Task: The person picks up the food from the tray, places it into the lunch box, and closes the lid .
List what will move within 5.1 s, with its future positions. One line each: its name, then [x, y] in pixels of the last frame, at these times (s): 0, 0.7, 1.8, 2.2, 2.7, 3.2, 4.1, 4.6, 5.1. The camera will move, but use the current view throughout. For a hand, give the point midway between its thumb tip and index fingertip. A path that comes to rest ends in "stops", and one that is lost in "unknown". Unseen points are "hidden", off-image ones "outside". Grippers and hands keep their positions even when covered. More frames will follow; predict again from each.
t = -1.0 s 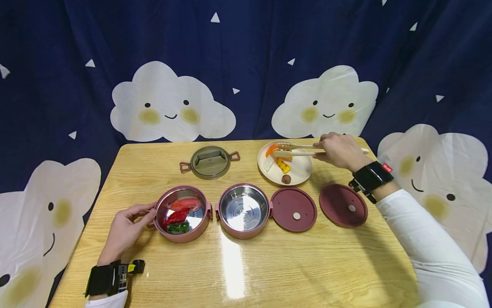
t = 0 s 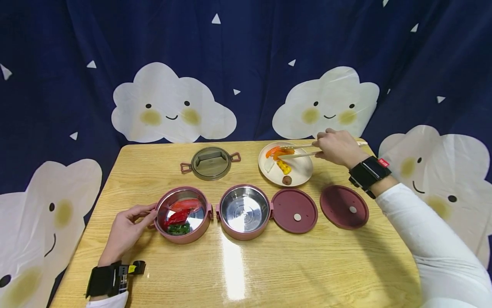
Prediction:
cream food tongs: [310, 151] [306, 149] [306, 148] [297, 150] [275, 160] [250, 170] [217, 189] [214, 194] [213, 195]
orange toy chicken wing: [283, 154] [283, 154] [273, 152] [261, 155] [237, 168] [211, 184] [190, 214] stops
right hand: [319, 154] [317, 150] [311, 148] [304, 151] [285, 157] [260, 164] [228, 182] [225, 188] [223, 187]

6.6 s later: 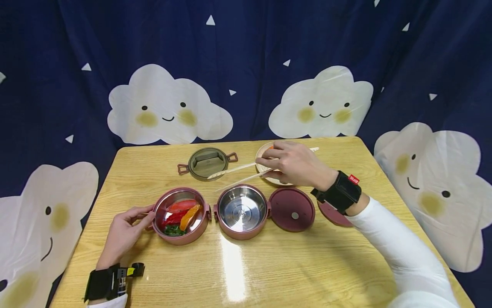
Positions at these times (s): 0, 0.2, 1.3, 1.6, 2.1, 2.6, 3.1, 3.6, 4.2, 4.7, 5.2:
cream food tongs: [254, 170] [266, 170] [308, 163] [312, 163] [313, 163] [314, 164] [316, 159] [321, 156] [313, 157] [311, 157] [310, 159]
left hand: [158, 210] [158, 210] [190, 195] [213, 197] [225, 196] stops
right hand: [263, 170] [276, 168] [312, 164] [319, 165] [318, 164] [320, 167] [321, 161] [325, 161] [317, 161] stops

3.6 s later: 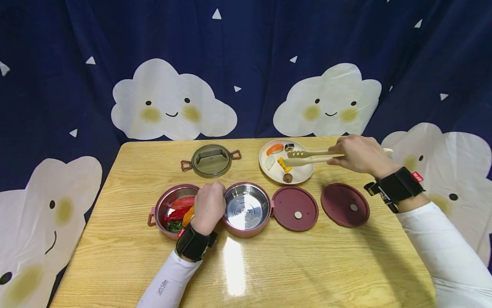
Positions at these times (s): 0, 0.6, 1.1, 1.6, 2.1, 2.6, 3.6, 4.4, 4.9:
cream food tongs: [327, 156] [319, 156] [316, 156] [315, 158] [316, 158] [314, 157] [316, 155] [307, 163] [292, 178]
yellow toy food piece: [284, 165] [284, 165] [284, 165] [283, 164] [282, 166] [282, 165] [281, 162] [265, 174] [250, 192]
right hand: [330, 160] [323, 161] [321, 160] [321, 162] [322, 163] [320, 163] [322, 159] [313, 169] [297, 182]

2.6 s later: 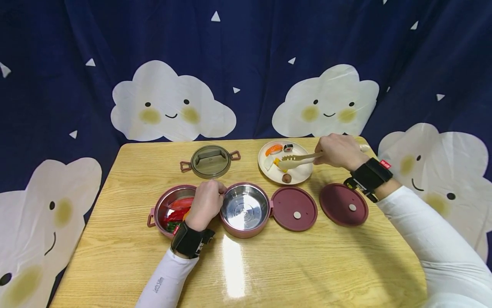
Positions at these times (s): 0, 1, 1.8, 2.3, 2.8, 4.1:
cream food tongs: [313, 157] [315, 155] [305, 164] [291, 178] [278, 187] [268, 187]
yellow toy food piece: [281, 165] [280, 163] [264, 174] [249, 192] [244, 204] [241, 200]
right hand: [318, 163] [320, 160] [311, 169] [296, 182] [285, 192] [280, 187]

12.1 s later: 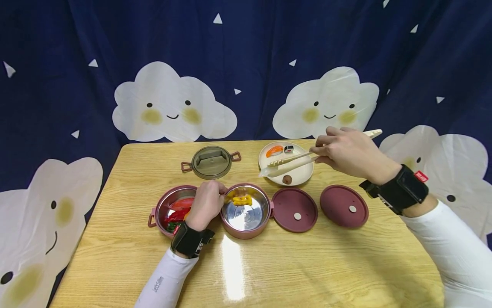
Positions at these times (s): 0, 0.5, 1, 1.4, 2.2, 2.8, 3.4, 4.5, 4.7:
cream food tongs: [311, 157] [295, 174] [280, 189] [266, 194] [264, 196] [283, 179] [318, 164] [322, 166] [322, 166]
white toy dumpling: [265, 172] [253, 192] [247, 210] [237, 213] stops
right hand: [317, 156] [305, 173] [289, 187] [276, 188] [274, 190] [294, 177] [320, 166] [327, 170] [327, 170]

